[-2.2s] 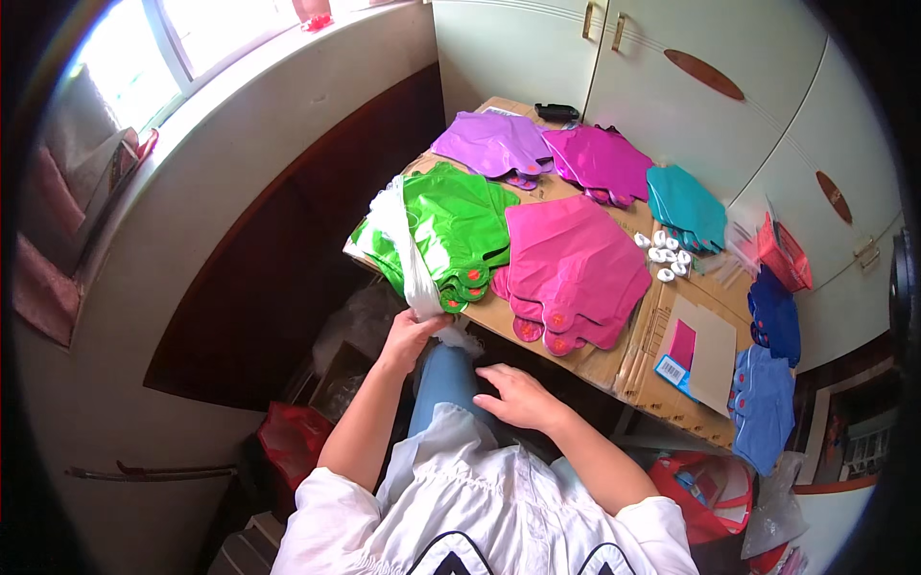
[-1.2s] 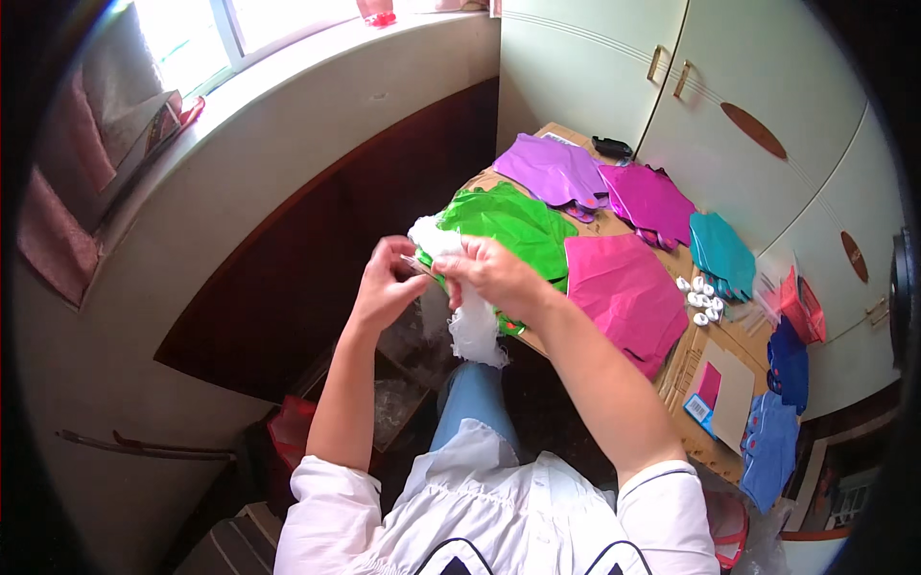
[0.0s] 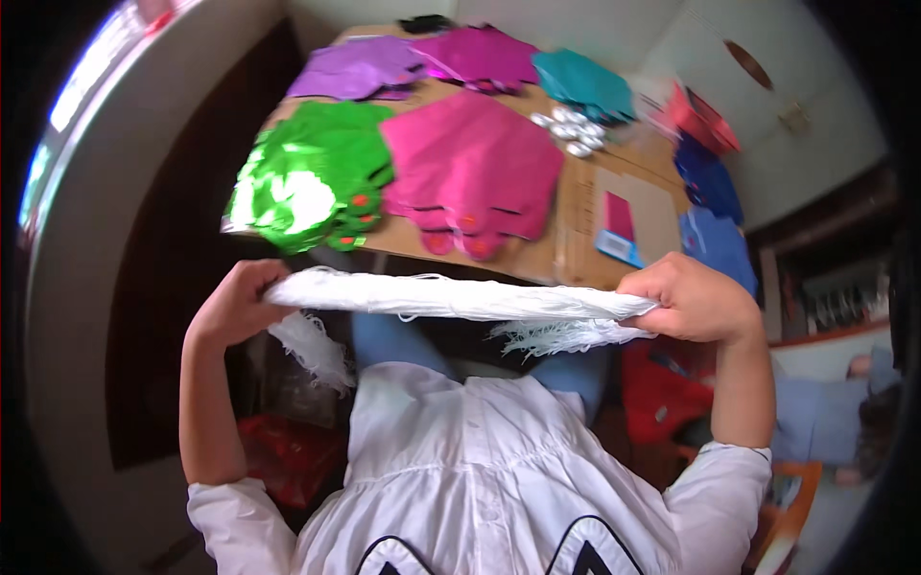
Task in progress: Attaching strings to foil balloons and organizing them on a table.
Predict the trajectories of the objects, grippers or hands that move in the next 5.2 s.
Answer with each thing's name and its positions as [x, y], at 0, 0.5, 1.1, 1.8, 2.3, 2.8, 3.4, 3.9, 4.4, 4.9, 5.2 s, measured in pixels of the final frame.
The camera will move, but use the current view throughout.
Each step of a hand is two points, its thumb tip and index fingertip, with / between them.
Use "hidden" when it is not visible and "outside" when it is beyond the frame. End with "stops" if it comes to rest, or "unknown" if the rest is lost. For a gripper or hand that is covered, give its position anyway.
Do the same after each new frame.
bundle of white strings: [460, 298] [567, 261] [543, 328] [659, 401] [784, 456] [693, 348] [481, 374] stops
left hand: [290, 312]/[290, 296] [319, 269]/[323, 244] [273, 290]/[290, 261] [305, 302]/[286, 258] [177, 246]/[177, 190] [227, 278]/[200, 181] [331, 351]/[341, 334] [362, 371]/[368, 358] [360, 373]/[367, 357] [359, 368]/[360, 354] [352, 364]/[351, 352]
right hand: [637, 322]/[627, 316] [723, 296]/[721, 288] [695, 373]/[691, 358] [805, 439]/[810, 420] unknown

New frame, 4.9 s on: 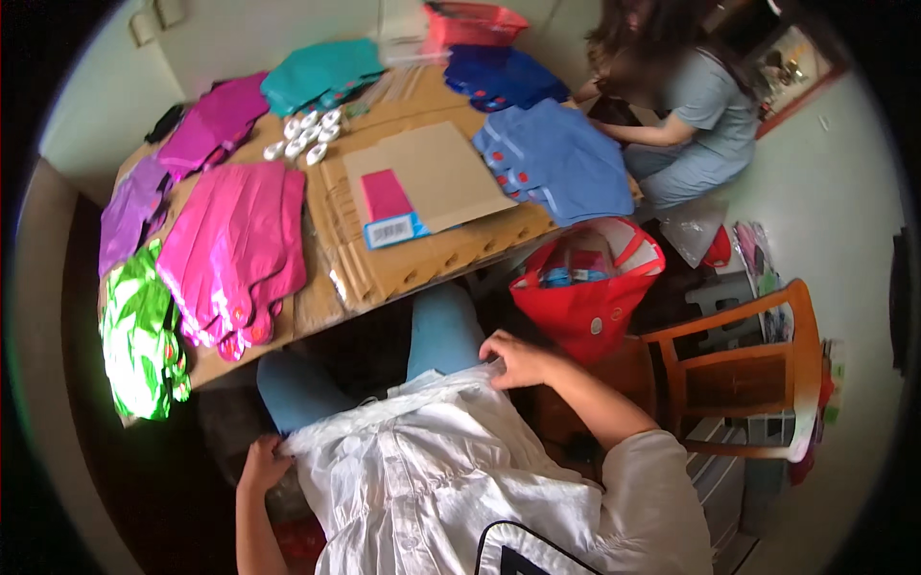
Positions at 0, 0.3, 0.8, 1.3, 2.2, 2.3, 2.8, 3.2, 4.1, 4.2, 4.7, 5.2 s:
bundle of white strings: [389, 408] [385, 404] [379, 395] [377, 396] [385, 392] [384, 393] [406, 391] stops
left hand: [289, 458]/[283, 446] [285, 456]/[279, 446] [275, 454]/[277, 431] [278, 444]/[279, 420] stops

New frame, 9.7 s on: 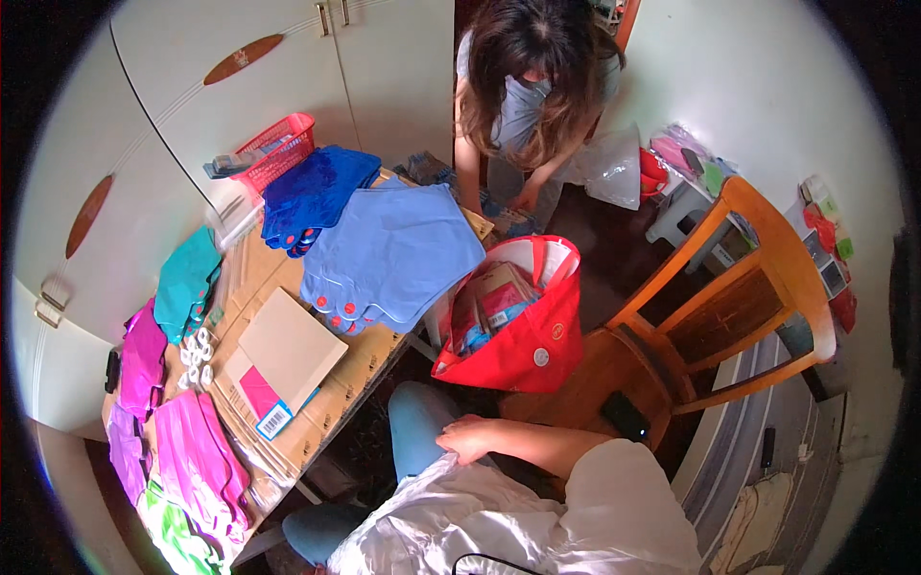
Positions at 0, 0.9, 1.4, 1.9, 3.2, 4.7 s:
bundle of white strings: [394, 499] [394, 498] [397, 502] [386, 506] [442, 471] [442, 471]
right hand: [463, 459]/[451, 447] [464, 457]/[453, 447] [474, 458]/[465, 442] [469, 456]/[463, 437] [415, 440]/[410, 409] [416, 438]/[408, 412]

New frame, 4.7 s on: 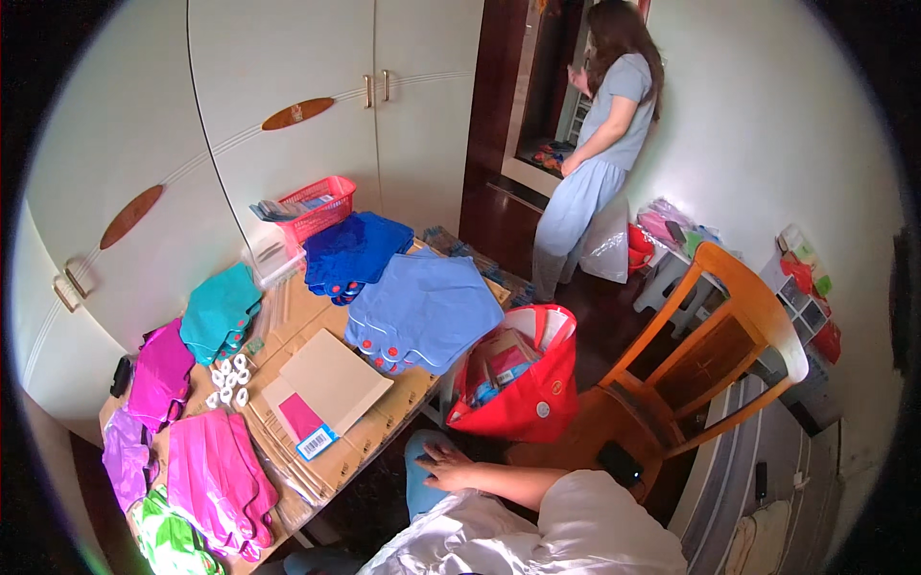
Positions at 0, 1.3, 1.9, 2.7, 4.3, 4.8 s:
left hand: [329, 574]/[323, 572] [466, 367]/[515, 376] [465, 372]/[512, 385] [465, 382]/[509, 395] unknown
right hand: [426, 483]/[419, 460] [602, 64]/[580, 80] [602, 43]/[577, 59] outside/[569, 41] unknown

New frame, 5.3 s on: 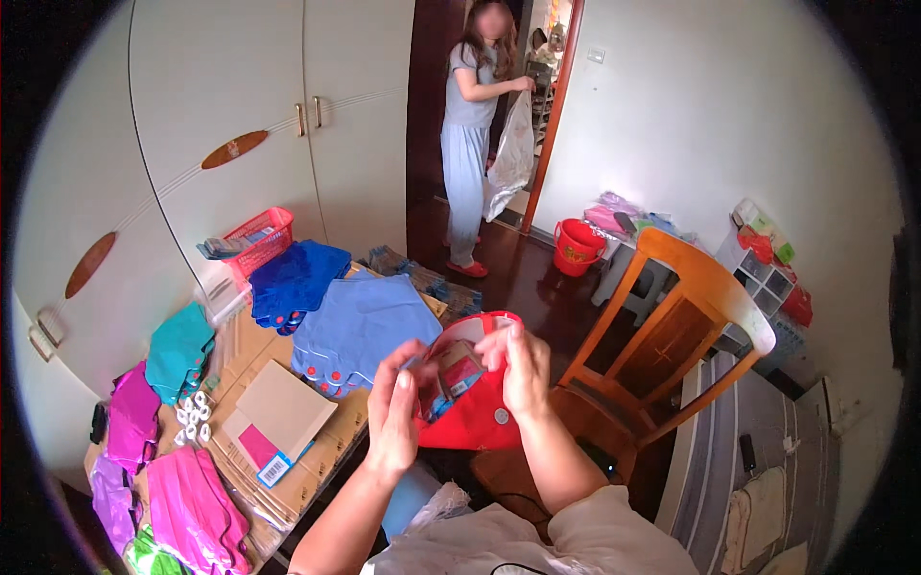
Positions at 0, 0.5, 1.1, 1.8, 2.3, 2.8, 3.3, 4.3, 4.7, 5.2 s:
left hand: [407, 371]/[415, 344] [401, 488]/[407, 490] [362, 521]/[371, 523] [356, 536]/[365, 535] [356, 535]/[367, 535] [351, 535]/[362, 535] [337, 538]/[347, 540] [327, 568]/[331, 565] stops
right hand: [518, 325]/[482, 351] [414, 433]/[425, 450] [374, 477]/[396, 482] [365, 494]/[385, 494] [366, 495]/[385, 494] [365, 499]/[382, 497] [362, 503]/[379, 501] [350, 527]/[369, 522] stops

